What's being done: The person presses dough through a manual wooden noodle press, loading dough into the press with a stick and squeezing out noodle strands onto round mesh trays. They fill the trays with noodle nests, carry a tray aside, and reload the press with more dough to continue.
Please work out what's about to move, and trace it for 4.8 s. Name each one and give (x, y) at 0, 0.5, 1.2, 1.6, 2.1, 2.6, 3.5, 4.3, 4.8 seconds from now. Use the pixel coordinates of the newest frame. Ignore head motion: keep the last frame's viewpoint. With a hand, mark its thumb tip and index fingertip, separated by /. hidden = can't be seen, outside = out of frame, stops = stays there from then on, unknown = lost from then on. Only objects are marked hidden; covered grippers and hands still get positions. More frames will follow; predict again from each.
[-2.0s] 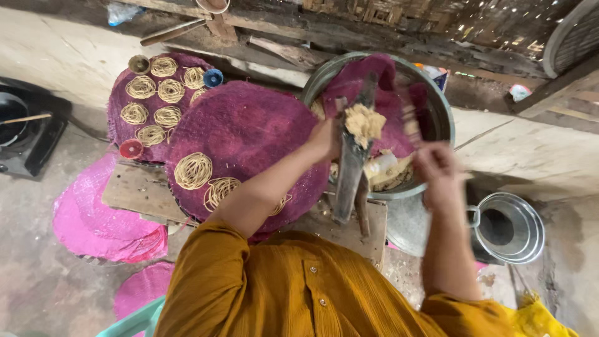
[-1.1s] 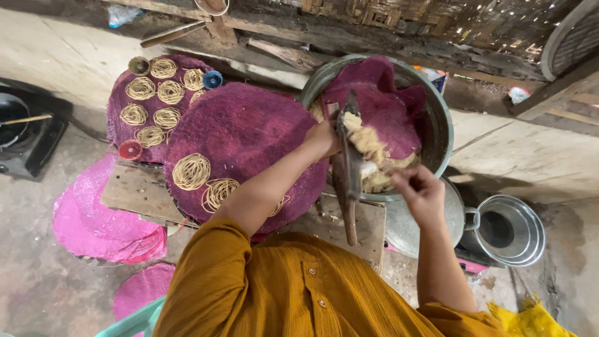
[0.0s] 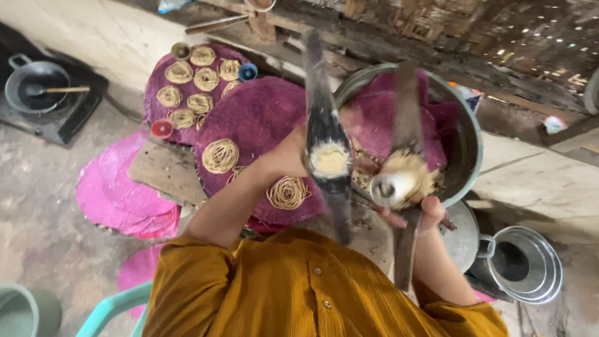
dark wooden press handle with metal barrel: (328, 157) (349, 145) (395, 152) (410, 146) (367, 161) (341, 147) (332, 143) (336, 142) (309, 142)
wooden press handle with white plunger: (405, 178) (378, 150) (447, 164) (463, 171) (418, 161) (376, 137) (371, 146) (365, 149) (333, 131)
left hand: (342, 175)/(356, 125) (355, 167)/(371, 129) (295, 153)/(311, 164) (299, 175)/(291, 186) (308, 111)/(321, 98) (297, 50)/(328, 54) (273, 50)/(298, 71) (291, 49)/(303, 68) (239, 44)/(261, 62)
right hand: (424, 190)/(381, 163) (353, 194)/(402, 144) (436, 238)/(401, 183) (447, 234)/(415, 174) (419, 231)/(379, 189) (415, 178)/(376, 175) (414, 207)/(404, 191) (399, 199)/(396, 180) (370, 163)/(360, 174)

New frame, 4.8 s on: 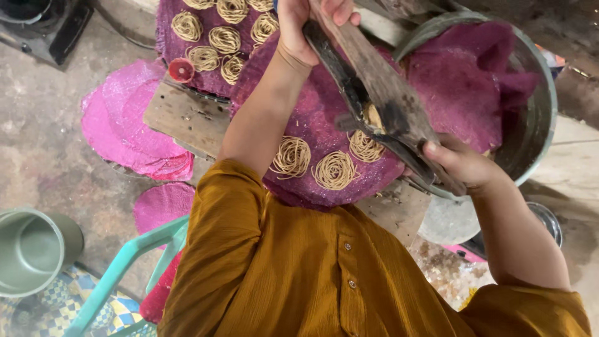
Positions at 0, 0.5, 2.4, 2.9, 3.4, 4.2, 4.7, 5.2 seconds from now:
dark wooden press handle with metal barrel: (363, 112) (337, 102) (297, 79) (287, 88) (318, 95) (466, 114) (442, 128) (414, 93)
wooden press handle with white plunger: (395, 103) (369, 101) (325, 69) (308, 77) (334, 82) (511, 107) (559, 210) (472, 127)
left hand: outside/(322, 1) outside unknown
right hand: (429, 145)/(407, 149) (411, 156)/(405, 152) (374, 102)/(376, 110) (361, 112)/(365, 103) (372, 118)/(380, 100) (514, 85)/(527, 69) (583, 154)/(594, 149) (462, 161)/(484, 156)

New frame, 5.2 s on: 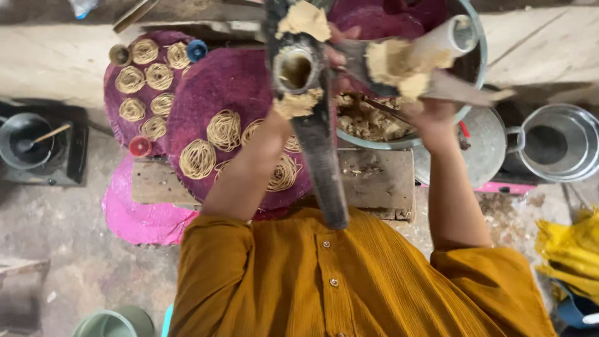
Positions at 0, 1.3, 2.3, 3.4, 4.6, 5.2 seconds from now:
dark wooden press handle with metal barrel: (299, 75) (290, 121) (364, 96) (366, 93) (357, 84) (372, 94)
wooden press handle with white plunger: (407, 70) (331, 145) (364, 149) (361, 137) (383, 137) (378, 158)
brown wooden stick: (398, 112) (408, 120) (481, 68) (506, 33) (444, 95) (450, 106)
left hand: (339, 84)/(346, 58) (307, 135)/(300, 106) (361, 95)/(353, 82) (357, 99)/(349, 87) (355, 84)/(349, 63) (368, 89)/(366, 73)
right hand: (416, 106)/(434, 91) (384, 127)/(379, 125) (429, 76)/(423, 75) (475, 39)/(495, 31) (432, 98)/(451, 90) (425, 91)/(440, 87)

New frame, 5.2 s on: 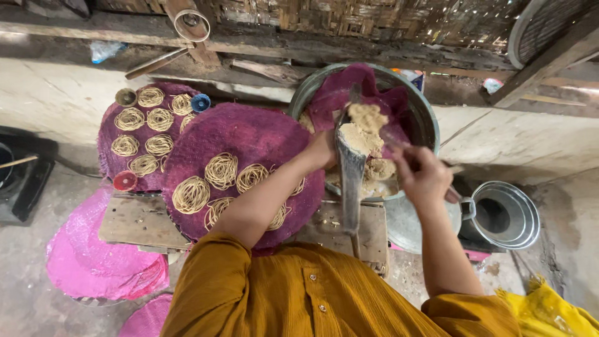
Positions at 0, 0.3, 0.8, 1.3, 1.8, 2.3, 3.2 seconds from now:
dark wooden press handle with metal barrel: (352, 154) (329, 139) (293, 120) (322, 155) (324, 157) (328, 145) (312, 131)
wooden press handle with white plunger: (356, 211) (341, 195) (348, 188) (368, 166) (377, 156) (371, 148) (338, 103)
brown wooden stick: (416, 167) (409, 174) (410, 185) stops
left hand: (349, 150)/(347, 137) (338, 140)/(339, 136) (315, 149)/(326, 112) (333, 167)/(334, 139) (322, 162)/(321, 149) (320, 155)/(314, 145) (226, 36)/(271, 32)
right hand: (396, 154)/(408, 153) (396, 175)/(402, 170) (375, 178)/(353, 180) (390, 164)/(358, 162) (393, 163)/(368, 155) (354, 186)/(392, 132) (389, 135)/(355, 147)

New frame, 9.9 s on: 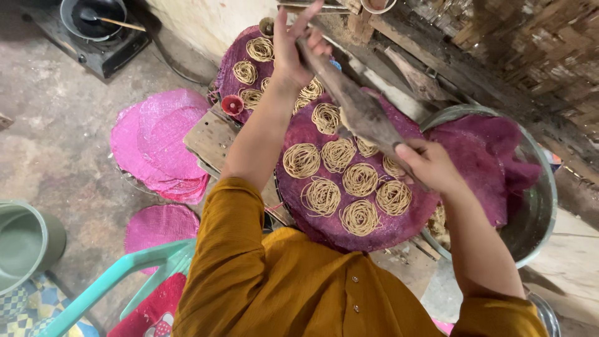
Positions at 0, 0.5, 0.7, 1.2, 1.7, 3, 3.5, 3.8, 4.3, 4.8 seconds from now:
dark wooden press handle with metal barrel: (346, 124) (435, 136) (491, 199) (453, 201) (419, 201) (144, 183) (178, 179) (176, 170) (311, 160) (355, 191)
wooden press handle with white plunger: (363, 110) (470, 106) (549, 165) (572, 279) (525, 252) (264, 120) (302, 140) (308, 143) (402, 205) (411, 229)
brown wooden stick: (480, 253) (480, 253) (480, 253) (480, 253) (480, 253) (480, 253) (480, 253) (480, 253) (473, 255) (467, 230)
small noodle nest: (326, 118) (326, 118) (326, 118) (326, 118) (326, 118) hidden (327, 116) (415, 119) hidden hidden
left hand: (279, 9)/(321, 4) (434, 113)/(431, 101) (483, 197)/(470, 187) (442, 214)/(460, 200) (414, 203)/(440, 165) (194, 166)/(168, 145) (230, 173)/(210, 154) (230, 168)/(211, 144) (342, 183)/(339, 146) (372, 205)/(382, 187)
right hand: (399, 147)/(395, 152) (490, 130)/(481, 131) (529, 172)/(567, 153) outside outside (313, 125)/(320, 104) (326, 120)/(324, 115) (409, 122)/(413, 113) (455, 246)/(456, 247) (455, 246)/(463, 243)

